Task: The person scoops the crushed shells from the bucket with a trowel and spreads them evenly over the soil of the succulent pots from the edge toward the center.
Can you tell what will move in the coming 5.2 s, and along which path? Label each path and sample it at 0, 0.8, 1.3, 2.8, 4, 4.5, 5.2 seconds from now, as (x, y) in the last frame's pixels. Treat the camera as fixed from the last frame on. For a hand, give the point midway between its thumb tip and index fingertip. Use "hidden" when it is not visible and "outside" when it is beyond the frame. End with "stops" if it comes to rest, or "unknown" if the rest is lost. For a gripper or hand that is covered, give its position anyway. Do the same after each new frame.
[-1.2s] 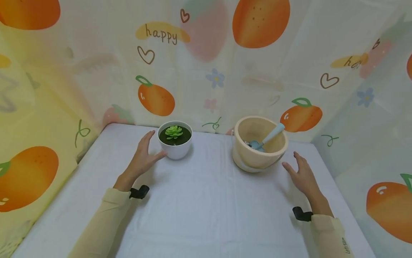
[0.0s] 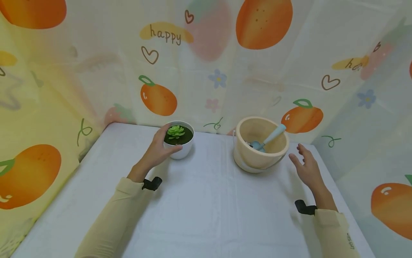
left hand: (174, 135) (182, 131) (192, 129) (214, 129) (235, 134) (239, 133) (241, 134)
right hand: (289, 148) (287, 141) (285, 138) (285, 130) (279, 126) (275, 126) (273, 126)

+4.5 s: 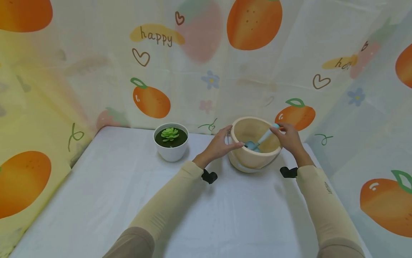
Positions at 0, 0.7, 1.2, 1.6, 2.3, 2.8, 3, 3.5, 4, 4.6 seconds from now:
right hand: (268, 126) (266, 126) (258, 128) (259, 124) (257, 130) (259, 131) (258, 131) (255, 128) (258, 128) (255, 125)

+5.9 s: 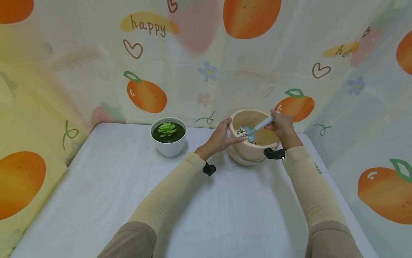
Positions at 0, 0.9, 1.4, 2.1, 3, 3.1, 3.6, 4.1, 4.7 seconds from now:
light blue trowel: (257, 128) (265, 122) (267, 122) (267, 122) (269, 123) (269, 123) (269, 122) (267, 120) (261, 117)
left hand: (234, 129) (233, 129) (234, 129) (234, 128) (232, 129) (233, 128) (231, 129) (228, 127) (221, 126)
right hand: (267, 113) (282, 110) (286, 111) (287, 110) (287, 109) (287, 109) (288, 109) (286, 106) (280, 104)

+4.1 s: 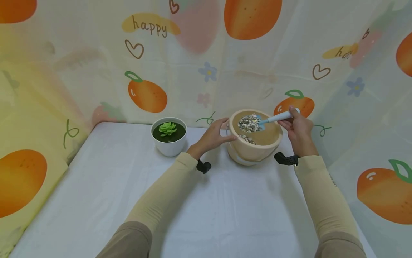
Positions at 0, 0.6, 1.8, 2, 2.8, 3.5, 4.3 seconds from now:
light blue trowel: (267, 120) (261, 118) (246, 114) (243, 114) (232, 113) (221, 113) (207, 115)
left hand: (228, 128) (221, 126) (201, 121) (195, 121) (176, 121) (166, 123) (158, 127)
right hand: (286, 107) (280, 105) (264, 101) (261, 101) (249, 100) (239, 101) (223, 102)

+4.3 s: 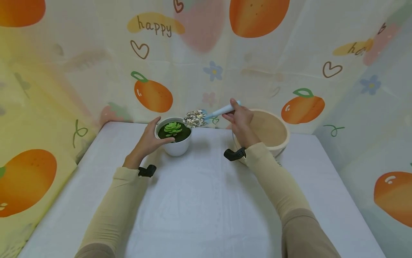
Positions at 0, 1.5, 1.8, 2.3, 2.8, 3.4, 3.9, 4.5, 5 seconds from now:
light blue trowel: (212, 115) (191, 119) (189, 118) (186, 119) stops
right hand: (228, 101) (206, 105) (202, 104) (198, 104) (195, 103) (194, 103) (196, 104) stops

